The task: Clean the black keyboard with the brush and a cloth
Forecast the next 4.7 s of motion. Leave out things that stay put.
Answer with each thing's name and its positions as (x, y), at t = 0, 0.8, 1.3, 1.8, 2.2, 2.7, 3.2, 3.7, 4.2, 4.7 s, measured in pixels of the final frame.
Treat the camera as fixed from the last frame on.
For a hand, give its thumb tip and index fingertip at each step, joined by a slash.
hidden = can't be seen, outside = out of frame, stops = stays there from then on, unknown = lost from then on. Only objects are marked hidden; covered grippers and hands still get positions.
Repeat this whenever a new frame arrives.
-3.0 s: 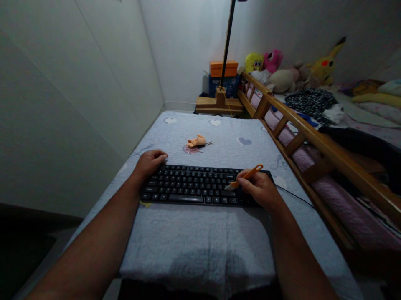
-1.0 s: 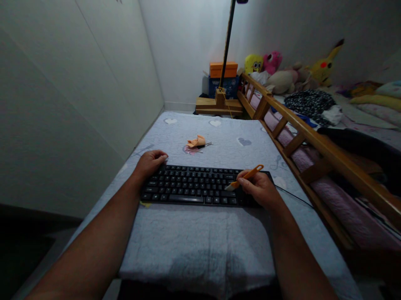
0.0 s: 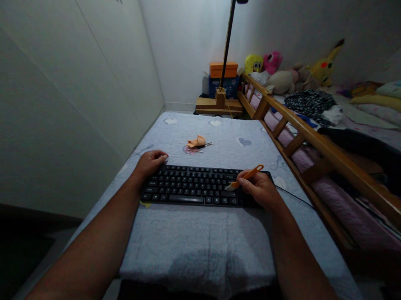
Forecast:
small orange brush: (244, 178) (245, 177) (245, 178) (245, 177) (245, 177) (245, 177) (247, 175) (251, 171) (243, 180) (244, 174)
right hand: (238, 179)/(237, 180) (238, 180)/(237, 181) (238, 179)/(236, 181) (238, 179)/(236, 182) (238, 179)/(236, 181) (238, 179)/(236, 181) (240, 176)/(238, 178) (246, 171)/(242, 173) (237, 181)/(236, 184) (238, 174)/(235, 176)

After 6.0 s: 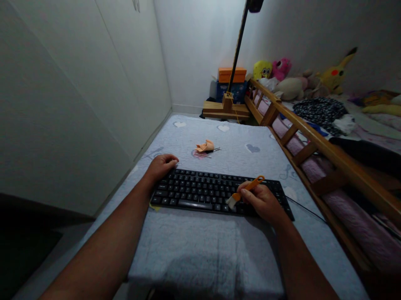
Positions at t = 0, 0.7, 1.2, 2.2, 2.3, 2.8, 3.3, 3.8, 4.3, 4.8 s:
small orange brush: (244, 191) (253, 179) (237, 191) (249, 171) (248, 172) (247, 171) (243, 172) (239, 177) (237, 186) (237, 192)
left hand: (178, 162)/(178, 163) (177, 162)/(178, 164) (173, 157)/(174, 158) (169, 154)/(170, 155) (168, 154)/(170, 155) (170, 155)/(172, 157) stops
right hand: (241, 190)/(237, 194) (248, 178)/(243, 178) (233, 192)/(233, 195) (243, 171)/(241, 173) (242, 172)/(240, 174) (241, 171)/(238, 172) (238, 172)/(235, 173) (233, 178)/(230, 181) (233, 189)/(230, 194) (230, 194)/(232, 200)

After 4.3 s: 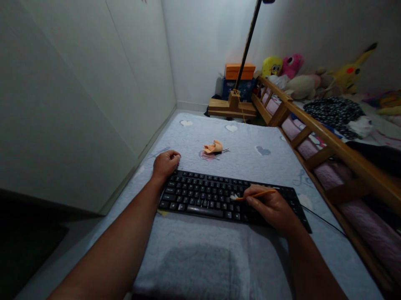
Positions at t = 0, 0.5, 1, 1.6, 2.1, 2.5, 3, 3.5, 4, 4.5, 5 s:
small orange brush: (253, 195) (253, 202) (254, 207) (254, 189) (250, 194) (247, 190) (247, 192) (250, 194) (257, 188) (251, 195) (251, 200)
right hand: (248, 198)/(245, 203) (247, 204)/(248, 210) (250, 210)/(249, 217) (246, 188)/(239, 185) (246, 194)/(242, 198) (243, 192)/(237, 192) (243, 194)/(237, 194) (246, 194)/(241, 196) (252, 186)/(246, 185) (246, 193)/(241, 197) (248, 196)/(244, 201)

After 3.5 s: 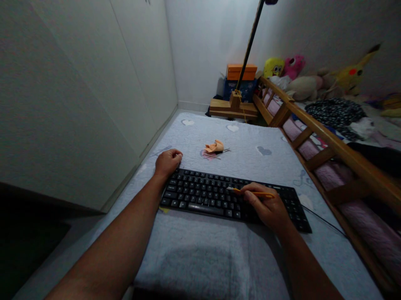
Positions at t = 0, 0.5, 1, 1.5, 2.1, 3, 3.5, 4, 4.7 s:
small orange brush: (251, 193) (257, 187) (252, 193) (252, 198) (247, 192) (248, 199) (251, 201) (259, 187) (253, 195)
right hand: (247, 192)/(242, 195) (253, 185)/(247, 184) (247, 191)/(242, 195) (249, 194)/(245, 199) (243, 192)/(236, 191) (241, 201)/(238, 204) (245, 201)/(244, 211) (254, 188)/(247, 189) (248, 194)/(245, 201)

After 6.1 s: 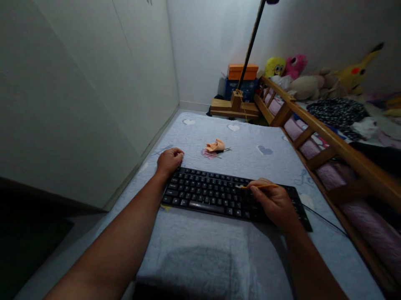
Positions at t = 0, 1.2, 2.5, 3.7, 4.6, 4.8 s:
small orange brush: (256, 186) (227, 187) (235, 182) (242, 175) (237, 182) (236, 184)
right hand: (251, 187)/(248, 191) (223, 188)/(226, 193) (231, 179)/(228, 184) (235, 176)/(230, 178) (232, 180)/(229, 186) (232, 181)/(229, 189)

